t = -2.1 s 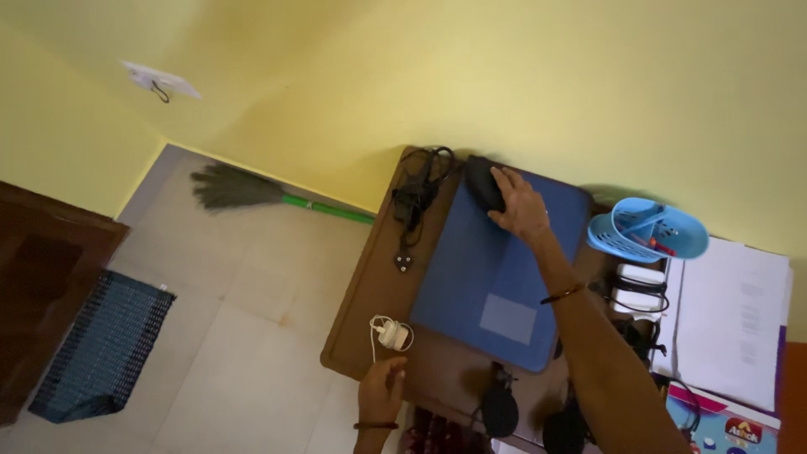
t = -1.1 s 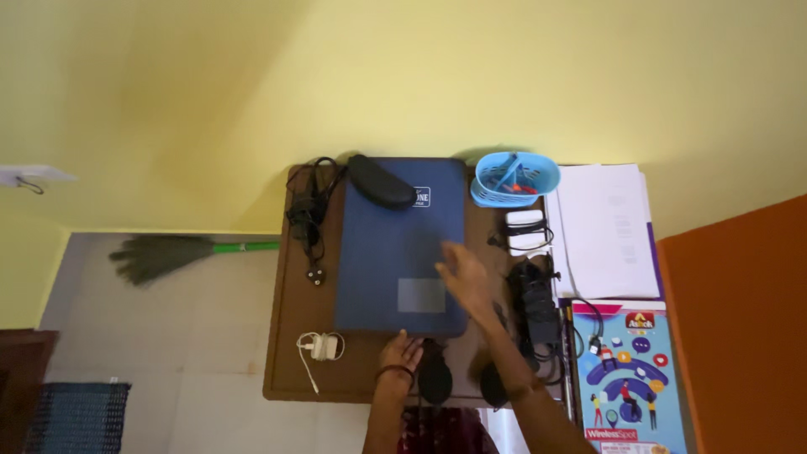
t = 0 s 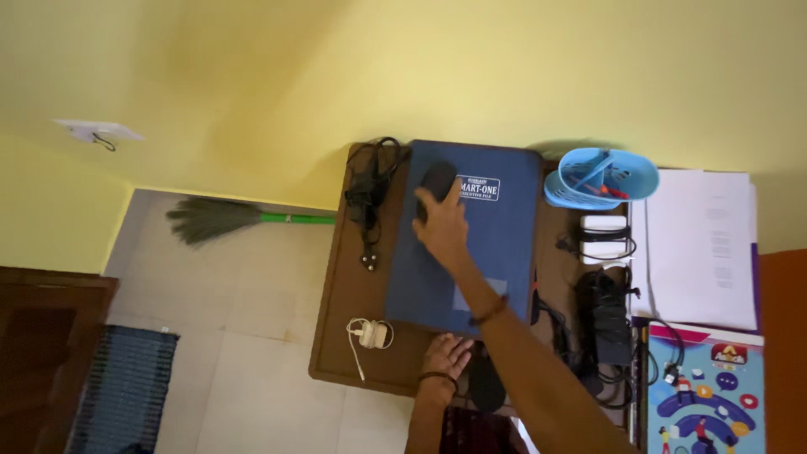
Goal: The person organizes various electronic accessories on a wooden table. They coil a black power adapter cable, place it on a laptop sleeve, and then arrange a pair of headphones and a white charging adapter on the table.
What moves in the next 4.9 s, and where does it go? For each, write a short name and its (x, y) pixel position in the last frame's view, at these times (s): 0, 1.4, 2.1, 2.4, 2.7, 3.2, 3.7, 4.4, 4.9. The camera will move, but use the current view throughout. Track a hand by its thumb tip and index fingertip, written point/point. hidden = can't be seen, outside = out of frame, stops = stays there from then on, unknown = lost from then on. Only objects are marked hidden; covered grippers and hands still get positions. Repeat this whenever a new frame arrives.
black glasses case: (434, 192) (416, 232) stops
black wired headphones: (520, 359) (513, 371) outside (533, 413) (522, 354) (509, 346) (509, 355) (609, 440) outside
left hand: (448, 337)/(450, 334) (462, 322)/(465, 328) (462, 320)/(463, 324) (473, 352)/(486, 358) (456, 349)/(472, 350) (485, 357)/(478, 347) (482, 363)/(481, 357) (512, 453)/(524, 419) outside/(494, 442)
right hand: (413, 225)/(416, 190) (547, 331)/(550, 320) (581, 433)/(570, 410) (576, 373)/(567, 371) (548, 312)/(542, 308) (565, 313)/(567, 291) (556, 436)/(569, 416) (538, 418)/(541, 402) outside/(663, 448)

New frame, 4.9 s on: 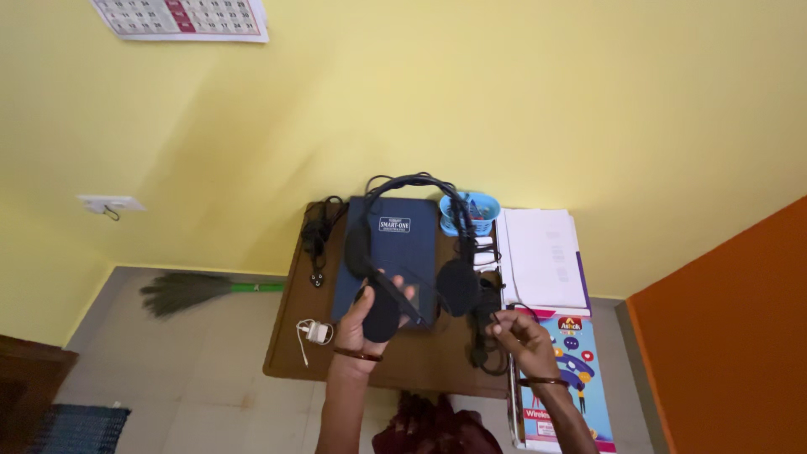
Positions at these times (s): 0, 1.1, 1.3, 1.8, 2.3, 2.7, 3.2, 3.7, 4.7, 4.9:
black wired headphones: (412, 256) (445, 261) (431, 260) (405, 253) (430, 253) (445, 262) (428, 282) (459, 284) (408, 300) (411, 300)
left hand: (369, 290)/(380, 275) (417, 268)/(410, 247) (473, 260)/(451, 229) (415, 227)/(417, 216) (473, 250)/(462, 236) (462, 253)/(453, 243) (447, 263)/(443, 250) (420, 247)/(440, 252) (375, 247)/(382, 252) (394, 261)/(405, 269)
right hand: (497, 329)/(495, 319) (488, 276)/(487, 263) (452, 291)/(474, 250) (489, 305)/(482, 295) (486, 292)/(485, 282) (464, 310)/(460, 299) (582, 276)/(585, 266) (527, 317)/(516, 319) (541, 311)/(533, 295) (530, 308)/(522, 288)

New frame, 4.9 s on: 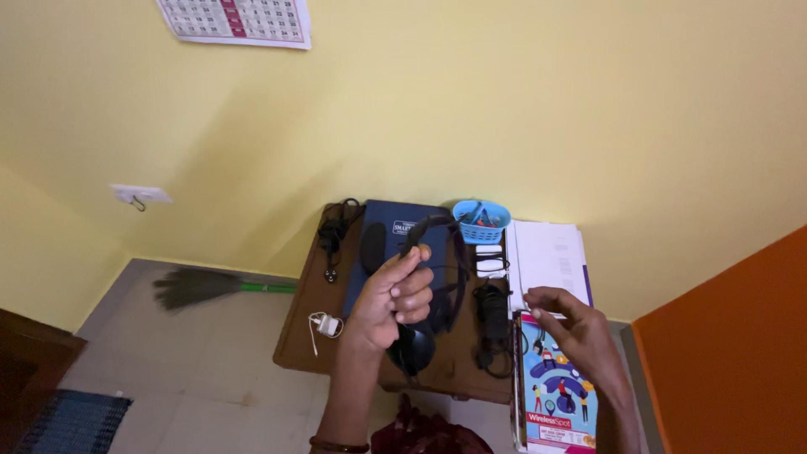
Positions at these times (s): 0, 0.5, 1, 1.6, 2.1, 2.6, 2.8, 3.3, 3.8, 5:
black wired headphones: (425, 290) (469, 298) (483, 278) (453, 234) (483, 229) (444, 246) (435, 232) (414, 196) (518, 266) (499, 266)
left hand: (411, 252)/(421, 260) (431, 264)/(447, 282) (391, 237)/(407, 249) (400, 213)/(414, 219) (491, 229)/(496, 242) (424, 222)/(437, 239) (400, 196)/(422, 210) (404, 171)/(423, 178) (510, 239)/(525, 252) (505, 232)/(517, 243)
right hand: (536, 312)/(529, 294) (526, 290)/(511, 270) (488, 291)/(458, 286) (499, 292)/(483, 283) (488, 264)/(473, 269) (554, 268)/(556, 256) (528, 280)/(531, 263) (466, 377)/(448, 352) (496, 269)/(488, 276) (516, 243)/(515, 241)

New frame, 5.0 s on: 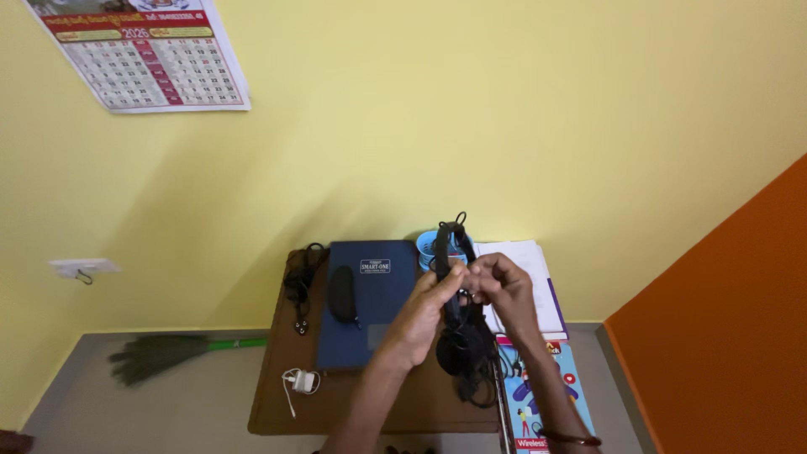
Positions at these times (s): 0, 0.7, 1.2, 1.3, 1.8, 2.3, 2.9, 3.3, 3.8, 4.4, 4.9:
black wired headphones: (459, 300) (480, 328) (460, 306) (455, 302) (448, 333) (449, 303) (434, 339) (447, 337) (448, 331) (463, 300) (457, 299)
left hand: (457, 268)/(472, 276) (472, 279)/(492, 292) (454, 258)/(465, 257) (461, 270)/(470, 266) (438, 302)/(454, 304) (430, 261)/(445, 259) (433, 302)/(448, 313) (453, 317)/(466, 320) (456, 301)/(466, 302) (382, 292)/(393, 289) (388, 301)/(435, 313)
right hand: (474, 272)/(473, 271) (472, 293)/(464, 298) (432, 337)/(429, 336) (430, 347)/(430, 346) (479, 306)/(474, 313) (430, 343)/(412, 338) (465, 340)/(456, 333) (481, 358)/(475, 352) (473, 352)/(486, 329) (506, 320)/(505, 302) (506, 318)/(499, 301)

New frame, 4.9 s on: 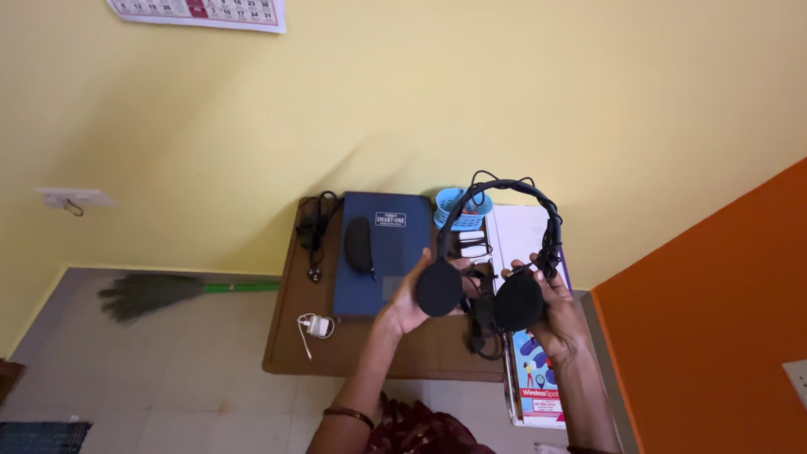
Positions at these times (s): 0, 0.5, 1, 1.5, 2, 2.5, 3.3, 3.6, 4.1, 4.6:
black wired headphones: (492, 252) (490, 253) (479, 265) (462, 282) (443, 307) (434, 305) (421, 296) stops
left hand: (424, 249)/(467, 265) (414, 252)/(445, 263) (421, 265)/(436, 282) (417, 291)/(421, 297) (409, 318)/(409, 321) (407, 319)/(404, 319) (400, 313)/(396, 315) (390, 311)/(387, 313) (299, 337)/(290, 335) (298, 315)/(299, 317)
right hand: (539, 273)/(531, 258) (540, 275)/(532, 258) (527, 283)/(524, 269) (505, 299)/(503, 287) (472, 322)/(473, 319) (451, 309)/(452, 304) (445, 306)/(455, 303) (447, 306)/(457, 300) (397, 295)/(394, 285) (335, 319)/(329, 302)

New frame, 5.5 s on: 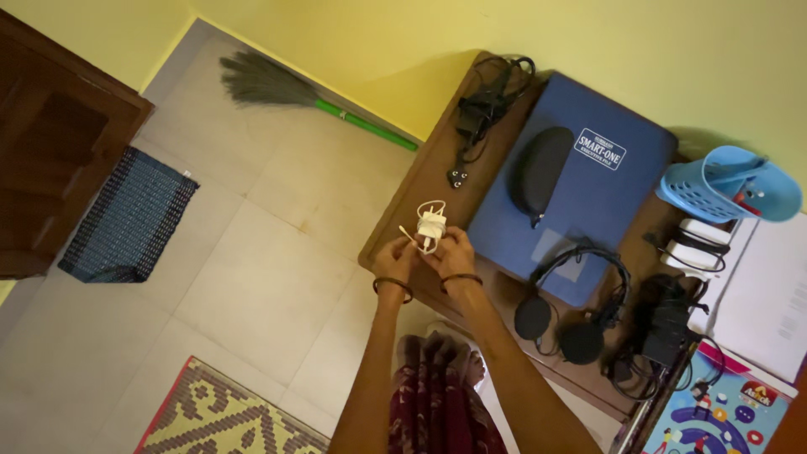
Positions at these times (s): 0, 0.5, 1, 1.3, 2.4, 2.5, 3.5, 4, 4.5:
white charger with cable: (430, 227) (421, 234) (422, 218) (424, 215) (410, 212) stops
black power adapter with coiled cable: (663, 328) (663, 328) (663, 328) (663, 328) (659, 304) (674, 318) outside outside outside
left hand: (415, 241)/(404, 236) (405, 234)/(406, 231) (431, 226)/(416, 206) (440, 230)/(411, 195) (600, 315)/(605, 287) (616, 333)/(617, 305) outside outside outside
right hand: (438, 238)/(443, 227) (427, 246)/(435, 230) (424, 243)/(432, 217) (448, 275)/(451, 254) (634, 321)/(699, 306) (645, 333)/(715, 320) outside outside outside

